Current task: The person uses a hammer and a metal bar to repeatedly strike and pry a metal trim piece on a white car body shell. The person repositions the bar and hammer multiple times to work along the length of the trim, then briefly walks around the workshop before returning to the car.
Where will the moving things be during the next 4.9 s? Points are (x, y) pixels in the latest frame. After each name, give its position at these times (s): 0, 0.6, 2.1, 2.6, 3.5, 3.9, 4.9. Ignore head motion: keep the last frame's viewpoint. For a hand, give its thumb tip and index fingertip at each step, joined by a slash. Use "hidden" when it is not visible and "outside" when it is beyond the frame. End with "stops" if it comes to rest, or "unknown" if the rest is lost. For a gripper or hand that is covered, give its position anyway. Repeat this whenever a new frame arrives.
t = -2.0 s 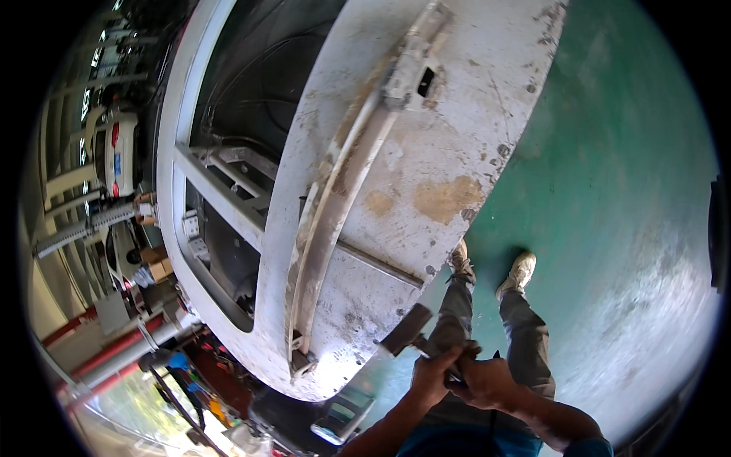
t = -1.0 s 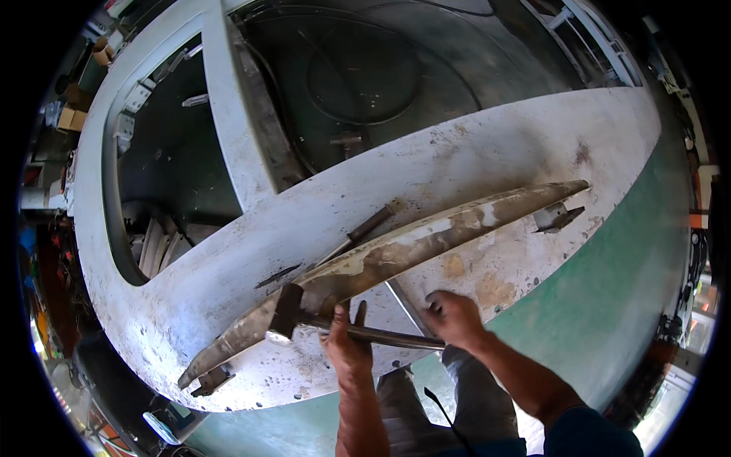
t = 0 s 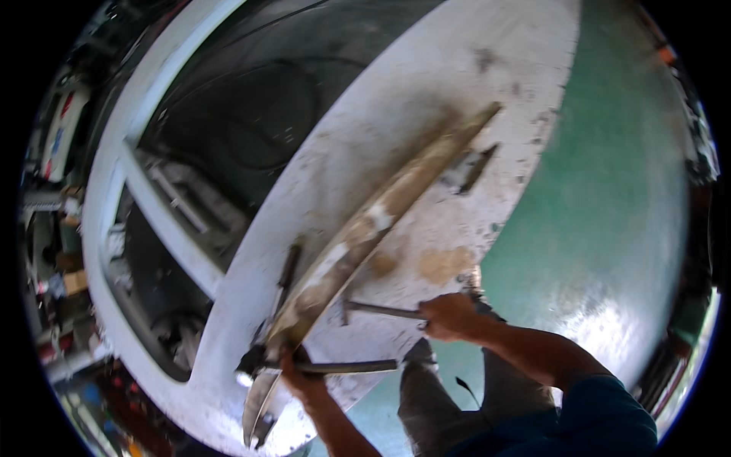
heavy block-head hammer: (303, 368) (291, 358) (529, 293) (539, 255) (551, 342) (500, 277) (538, 177)
slim T-head steel hammer: (394, 312) (477, 331) (562, 1) (435, 15) (416, 21) (424, 21) (470, 90)
long curved metal bumper beam: (348, 246) (339, 250) (334, 267) stops
left hand: (286, 360)/(286, 345) (275, 341)/(281, 329) (513, 282)/(520, 279) (530, 251)/(539, 253) (533, 324)/(546, 321) (478, 265)/(488, 257) (527, 159)/(536, 160)
right hand: (432, 327)/(429, 318) (521, 351)/(523, 338) (581, 16)/(580, 18) (456, 13)/(445, 12) (429, 6)/(416, 10) (432, 19)/(426, 16) (507, 73)/(519, 66)

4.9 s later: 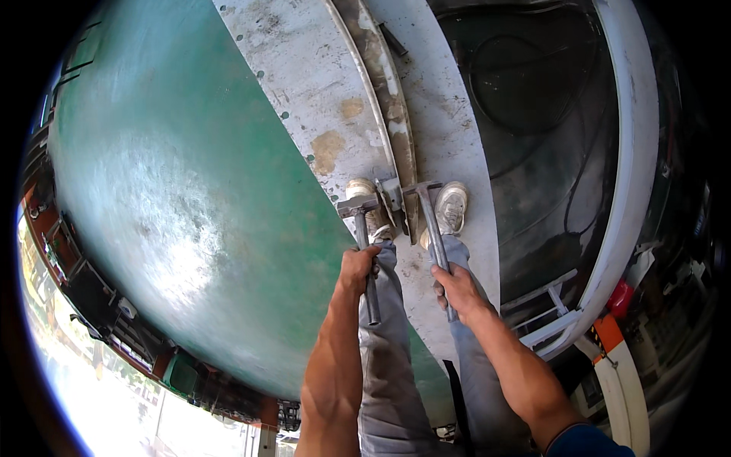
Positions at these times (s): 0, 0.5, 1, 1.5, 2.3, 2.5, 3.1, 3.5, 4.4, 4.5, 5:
heavy block-head hammer: (364, 249) (369, 249) (366, 249) (372, 252) (372, 250) (371, 250) (348, 259) (374, 247) (340, 256) (348, 250) (379, 255)
slim T-head steel hammer: (437, 240) (415, 249) (433, 238) (414, 248) (413, 248) (429, 236) (437, 237) (426, 242) (466, 225) (487, 222) (429, 251)
left hand: (379, 247)/(375, 253) (386, 253)/(380, 258) (383, 254)/(378, 258) (388, 251)/(384, 259) (389, 256)/(385, 260) (388, 256)/(384, 260) (369, 261)/(366, 265) (392, 252)/(390, 256) (358, 261)/(354, 266) (366, 258)/(362, 262) (395, 263)/(393, 267)
right hand: (435, 267)/(434, 277) (406, 278)/(408, 287) (424, 269)/(425, 278) (403, 277)/(405, 287) (405, 277)/(408, 289) (426, 272)/(428, 281) (431, 262)/(427, 268) (416, 278)/(419, 283) (444, 255)/(442, 260) (460, 251)/(460, 258) (421, 287)/(423, 292)

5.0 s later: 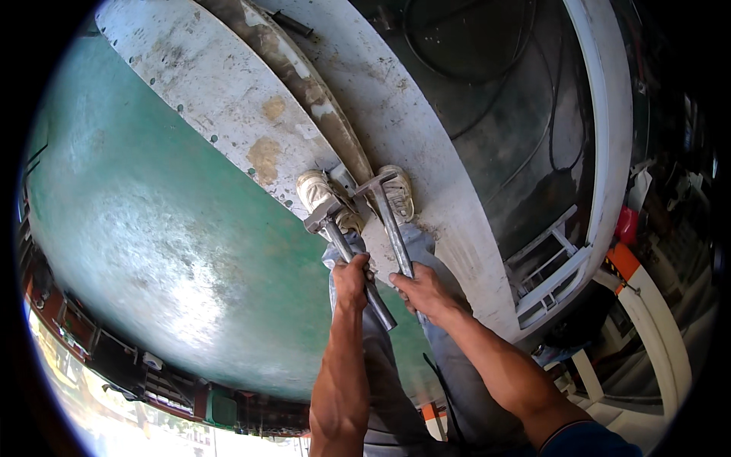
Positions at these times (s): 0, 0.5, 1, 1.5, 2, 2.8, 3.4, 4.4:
heavy block-head hammer: (345, 251) (343, 252) (323, 258) (347, 249) (353, 248) (352, 246) (342, 254) (328, 251)
slim T-head steel hammer: (393, 234) (464, 190) (426, 216) (414, 227) (420, 225) (398, 228) (393, 232) (383, 232)
left hand: (364, 255)/(363, 260) (362, 255)/(360, 261) (344, 264)/(340, 269) (366, 252)/(364, 258) (373, 249)/(371, 254) (371, 249)/(370, 254) (359, 252)/(359, 258) (346, 253)/(341, 258)
right hand: (392, 277)/(398, 281) (462, 231)/(467, 236) (416, 263)/(422, 264) (411, 270)/(417, 275) (417, 265)/(424, 269) (399, 269)/(404, 273) (393, 266)/(406, 268) (377, 269)/(390, 275)

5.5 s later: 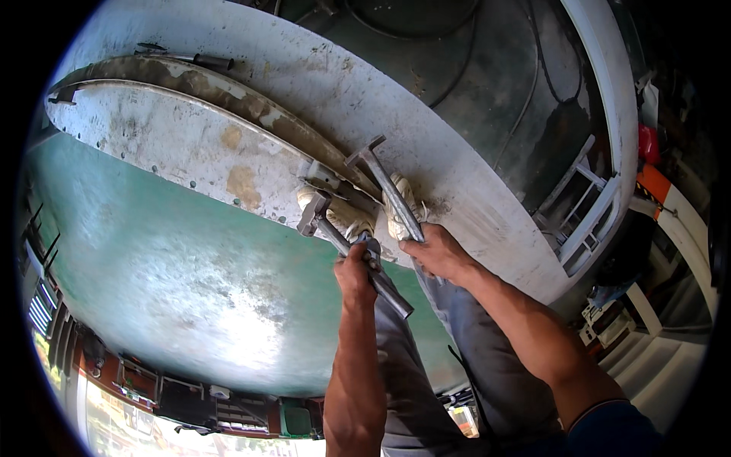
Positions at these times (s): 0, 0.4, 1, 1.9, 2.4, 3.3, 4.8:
heavy block-head hammer: (346, 247) (360, 243) (357, 243) (350, 244) (345, 247) (354, 254) (346, 254)
slim T-head steel hammer: (395, 198) (382, 207) (636, 80) (394, 197) (382, 210) (381, 222) (401, 185)
left hand: (363, 242)/(363, 249) (375, 233)/(378, 241) (375, 239)/(375, 245) (368, 238)/(370, 243) (364, 239)/(366, 245) (369, 246)/(371, 251) (364, 249)/(364, 255)
right hand: (401, 244)/(416, 250) (401, 250)/(414, 253) (615, 62)/(611, 67) (410, 239)/(425, 242) (418, 197)/(418, 194) (399, 267)/(409, 269) (417, 234)/(427, 234)

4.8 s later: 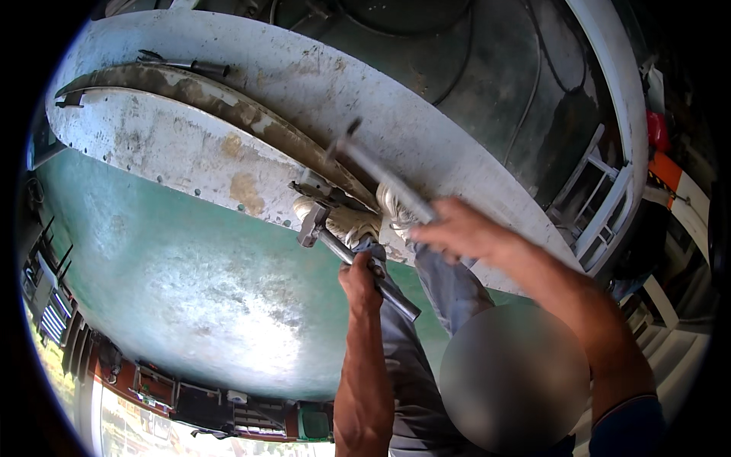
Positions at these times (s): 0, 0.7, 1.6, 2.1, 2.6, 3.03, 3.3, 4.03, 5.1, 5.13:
heavy block-head hammer: (348, 257) (328, 264) (319, 249) (320, 251) (305, 270) (316, 256) (318, 254) (288, 305) (376, 205) (377, 206)
slim T-head steel hammer: (394, 183) (412, 148) (342, 213) (606, 19) (389, 140) (340, 209) (424, 105) (434, 170) (429, 178) (431, 179)
left hand: (366, 251)/(367, 257) (349, 259)/(348, 267) (342, 245)/(341, 249) (342, 247)/(342, 253) (324, 264)/(324, 270) (337, 249)/(336, 255) (340, 248)/(337, 254) (297, 304)/(298, 306) (389, 223)/(383, 230) (387, 225)/(381, 233)
right hand: (413, 233)/(425, 232) (420, 216)/(429, 221) (367, 259)/(382, 258) outside/(574, 4) (408, 196)/(422, 201) (379, 247)/(392, 246) (399, 181)/(412, 190) (414, 211)/(421, 223) (404, 228)/(412, 233) (405, 229)/(413, 232)

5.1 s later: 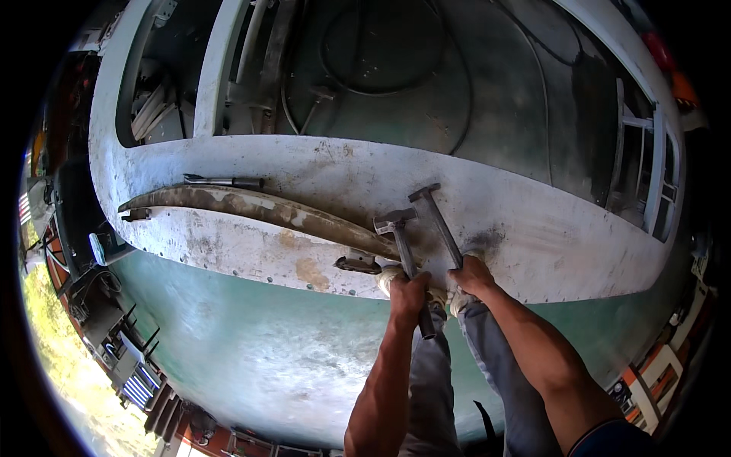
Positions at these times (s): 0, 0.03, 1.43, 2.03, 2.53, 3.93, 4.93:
heavy block-head hammer: (408, 263) (409, 264) (340, 334) (305, 264) (273, 255) stops
slim T-head steel hammer: (442, 228) (443, 229) (470, 234) (468, 234) (344, 286) (313, 275) (313, 275)
left hand: (427, 274)/(424, 282) (426, 277)/(424, 284) (353, 345)/(351, 351) (320, 261)/(322, 264) (323, 288)/(312, 277) outside outside
right hand: (449, 274)/(460, 276) (450, 274)/(462, 274) (480, 268)/(486, 263) (478, 257)/(490, 249) (379, 298)/(392, 284) (408, 400)/(410, 391) (454, 370)/(452, 373)

